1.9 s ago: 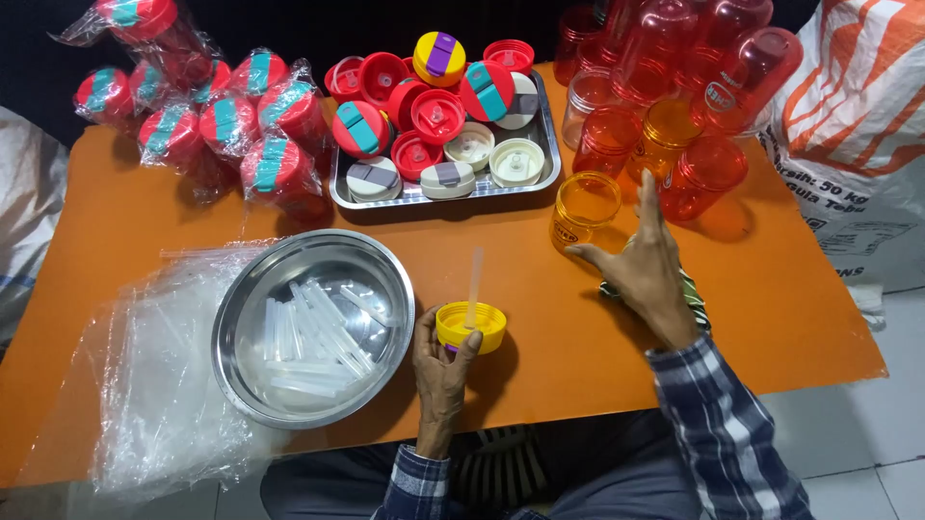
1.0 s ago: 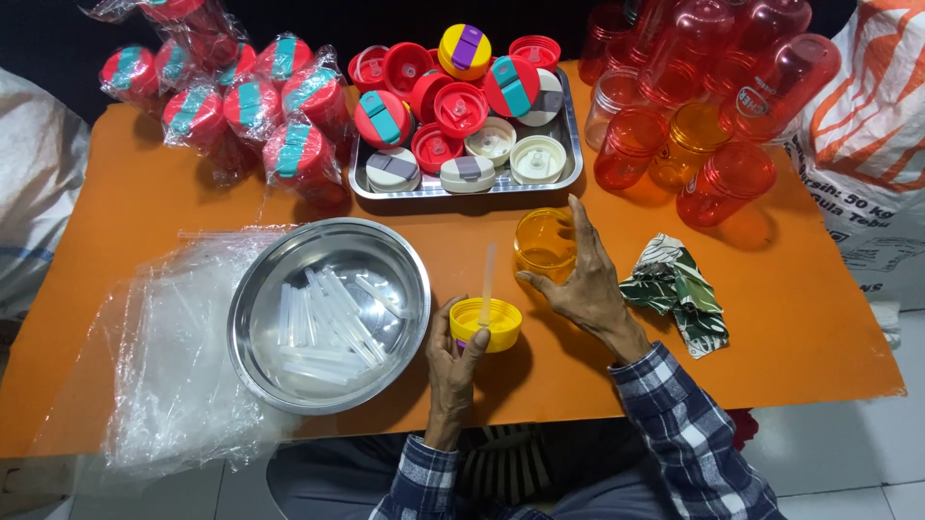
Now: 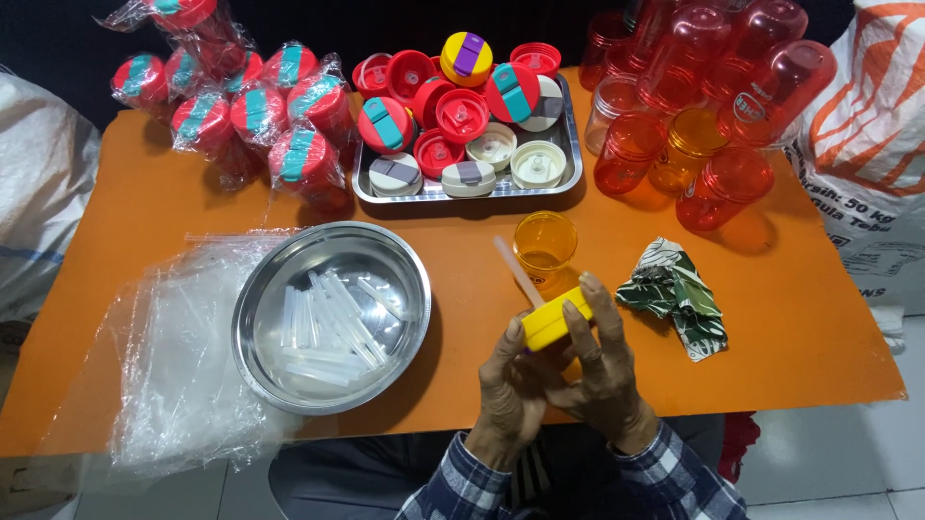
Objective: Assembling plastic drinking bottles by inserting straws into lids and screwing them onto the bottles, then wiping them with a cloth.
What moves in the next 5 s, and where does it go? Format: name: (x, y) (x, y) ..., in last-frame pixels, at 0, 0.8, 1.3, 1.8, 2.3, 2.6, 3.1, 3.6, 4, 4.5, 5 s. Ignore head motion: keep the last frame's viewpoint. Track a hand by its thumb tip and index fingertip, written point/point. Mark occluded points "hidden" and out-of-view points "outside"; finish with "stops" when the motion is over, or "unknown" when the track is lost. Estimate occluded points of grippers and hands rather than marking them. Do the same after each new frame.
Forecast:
yellow and purple lid with straw: (556, 319) (586, 227) (536, 225) (496, 236) (496, 244) stops
translucent orange bottle: (543, 248) (538, 255) (523, 261) (497, 266) (495, 271) stops
left hand: (517, 324)/(548, 312) (568, 287)/(493, 232) (558, 252)/(513, 225) (537, 272)/(486, 232) (531, 273)/(483, 230) (531, 273)/(482, 229) (521, 277)/(486, 234) (532, 275)/(489, 234) stops
right hand: (524, 350)/(569, 309) (557, 265)/(597, 167) (516, 254)/(535, 185) (480, 267)/(487, 204) (484, 277)/(485, 212) (480, 282)/(486, 213) (500, 285)/(480, 217) (473, 271)/(496, 216) (490, 273)/(480, 217) (504, 293)/(477, 216) (465, 278)/(490, 210)

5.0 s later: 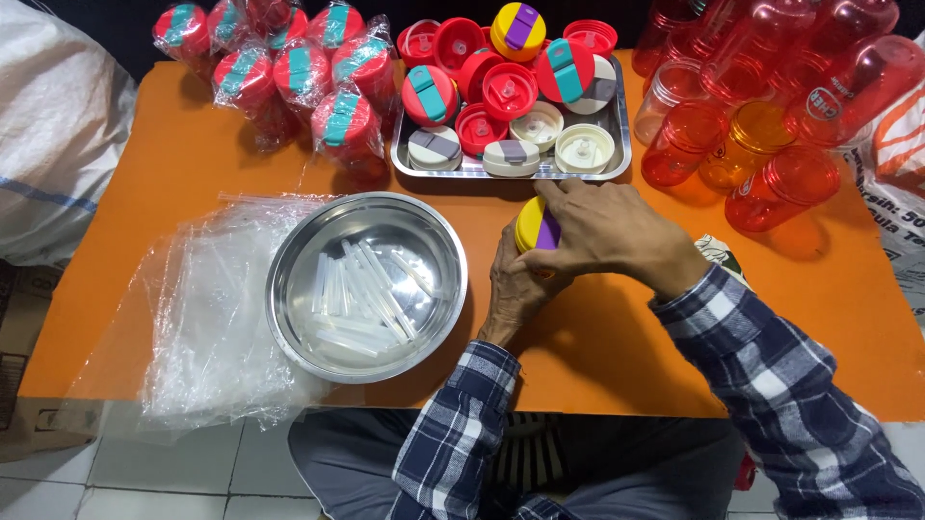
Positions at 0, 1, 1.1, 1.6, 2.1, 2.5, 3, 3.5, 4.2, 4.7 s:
left hand: (577, 263)/(534, 219) (569, 260)/(532, 217) (571, 264)/(531, 218) (575, 263)/(529, 215) (574, 261)/(531, 217) (568, 245)/(526, 218) (578, 271)/(525, 215) stops
right hand: (513, 259)/(540, 190) (552, 279)/(522, 204) (529, 270)/(536, 199) (546, 283)/(525, 189) (524, 248)/(568, 204) (565, 265)/(526, 200) (565, 293)/(510, 190) (567, 288)/(525, 205) (511, 259)/(580, 220) (552, 277)/(533, 196)

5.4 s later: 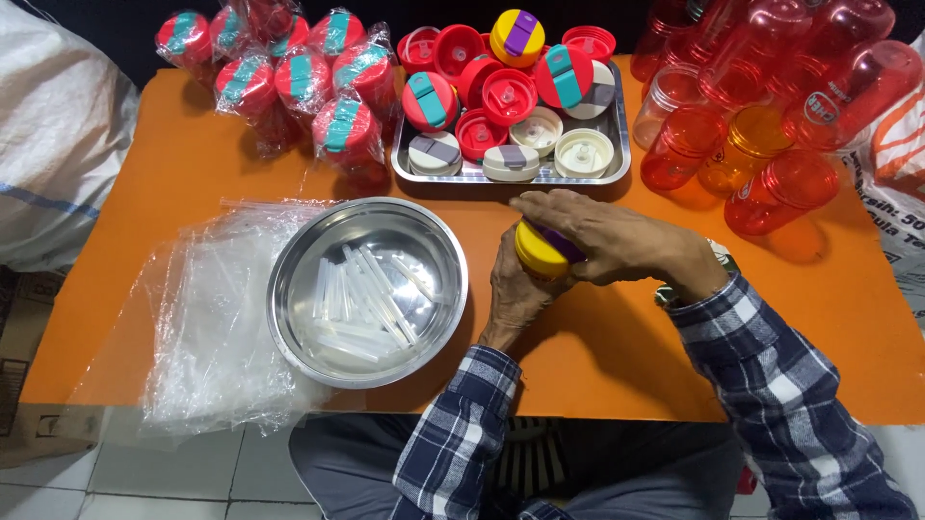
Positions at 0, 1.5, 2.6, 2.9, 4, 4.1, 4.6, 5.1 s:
yellow and purple lid with straw: (548, 243) (554, 239) (557, 235) (564, 236) (590, 220) stops
translucent orange bottle: (541, 266) (544, 265) (549, 262) (555, 263) (574, 244) stops
clear plastic bag: (169, 324) (169, 324) (169, 324) (169, 324) (169, 324) (169, 324) (169, 324) (197, 346)
left hand: (579, 273)/(528, 221) (584, 270)/(529, 221) (586, 284)/(529, 219) (582, 282)/(535, 218) (514, 362)/(515, 341) (484, 382)/(480, 368) (226, 343)/(173, 326) (196, 329)/(193, 318)
right hand: (574, 279)/(513, 203) (557, 293)/(529, 205) (555, 286)/(579, 183) (548, 285)/(577, 219) (556, 333)/(584, 293) (534, 331)/(544, 310) (258, 409)/(240, 355) (228, 378)/(266, 337)

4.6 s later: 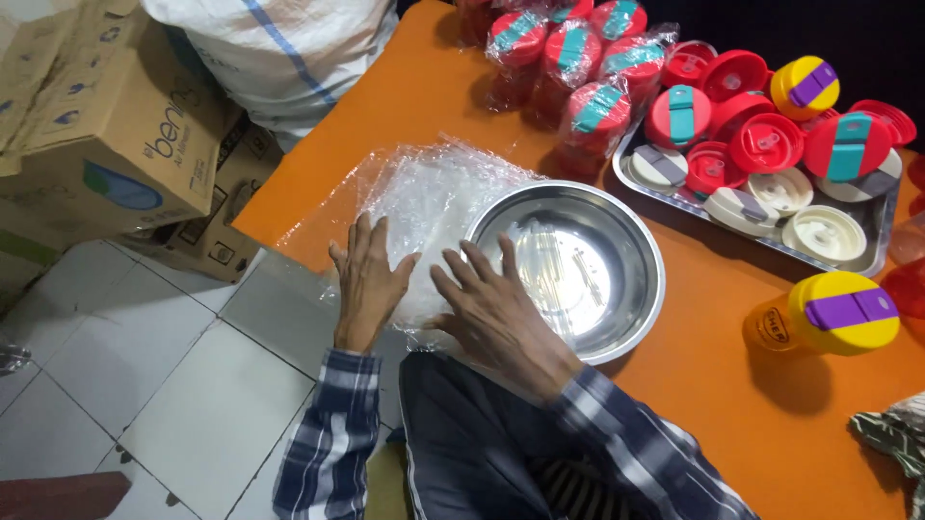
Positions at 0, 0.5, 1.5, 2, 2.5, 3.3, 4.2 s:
clear plastic bag: (387, 238) (394, 249) (625, 244) (662, 327) (670, 386) (688, 421) (699, 445)
left hand: (418, 258)/(385, 223) (392, 233)/(388, 222) (548, 258)/(594, 248) (613, 264)/(618, 252) (648, 311)/(644, 297) (680, 337)/(687, 315) (683, 323)/(691, 314)
right hand: (430, 327)/(434, 274) (406, 288)/(437, 267) (677, 270)/(668, 256) (712, 351)/(705, 335) (752, 352)/(728, 323) (729, 354)/(718, 352) (748, 377)/(726, 361)

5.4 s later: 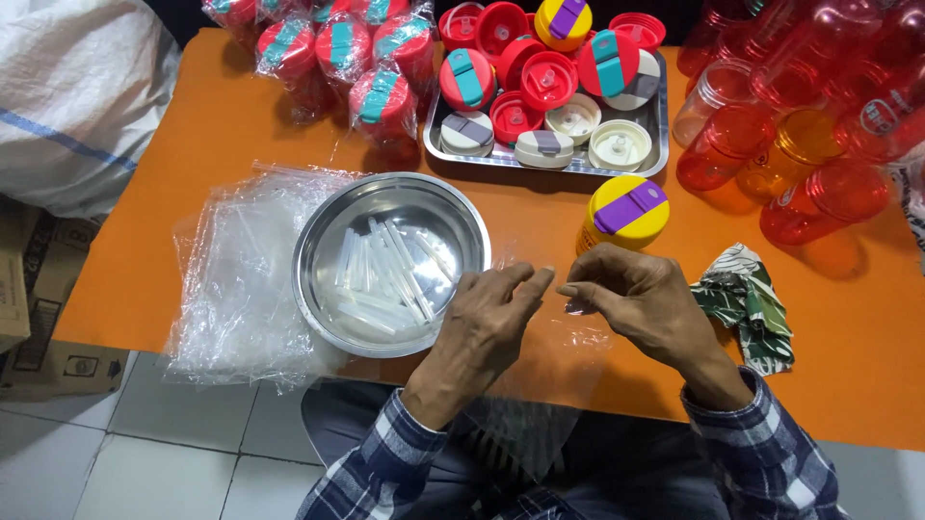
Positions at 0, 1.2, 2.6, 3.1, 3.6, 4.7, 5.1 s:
clear plastic bag: (535, 368) (552, 331) (561, 352) (544, 338) (529, 300) (542, 297) (535, 296)
left hand: (534, 295)/(547, 275) (524, 339)/(528, 352) (506, 277)/(492, 273) (483, 217)/(478, 242) (451, 170)/(463, 173) (539, 226)/(534, 207) (522, 213)/(499, 196)
right hand: (565, 288)/(560, 282) (587, 273)/(569, 267) (642, 274)/(631, 287) (556, 304)/(585, 223) (546, 336)/(527, 305) (573, 327)/(563, 315) (554, 365)/(546, 370)

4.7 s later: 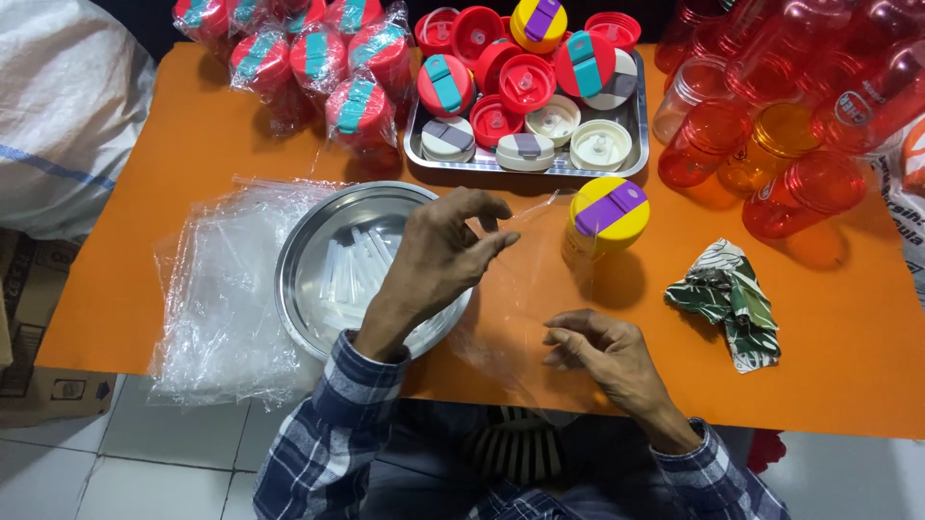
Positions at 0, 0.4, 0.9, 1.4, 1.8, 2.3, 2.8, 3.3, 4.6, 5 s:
clear plastic bag: (523, 303) (515, 304) (499, 342) (521, 366) (526, 363) (518, 353) (499, 355) (496, 347) (521, 372) (524, 379)
left hand: (515, 233)/(509, 215) (496, 222)/(471, 206) (527, 268)/(523, 259) (520, 265)/(512, 255) (508, 283)/(496, 274) (492, 285)/(488, 264) (498, 262)/(506, 243) (492, 247)/(502, 240) (514, 317)/(518, 295) (525, 309)/(529, 309)
right hand: (558, 331)/(548, 320) (538, 371)/(531, 377) (556, 336)/(548, 299) (572, 296)/(570, 297) (577, 297)/(576, 301) (581, 299)/(580, 301) (554, 316)/(594, 279) (527, 322)/(514, 322) (632, 253)/(594, 205) (643, 248)/(588, 176)

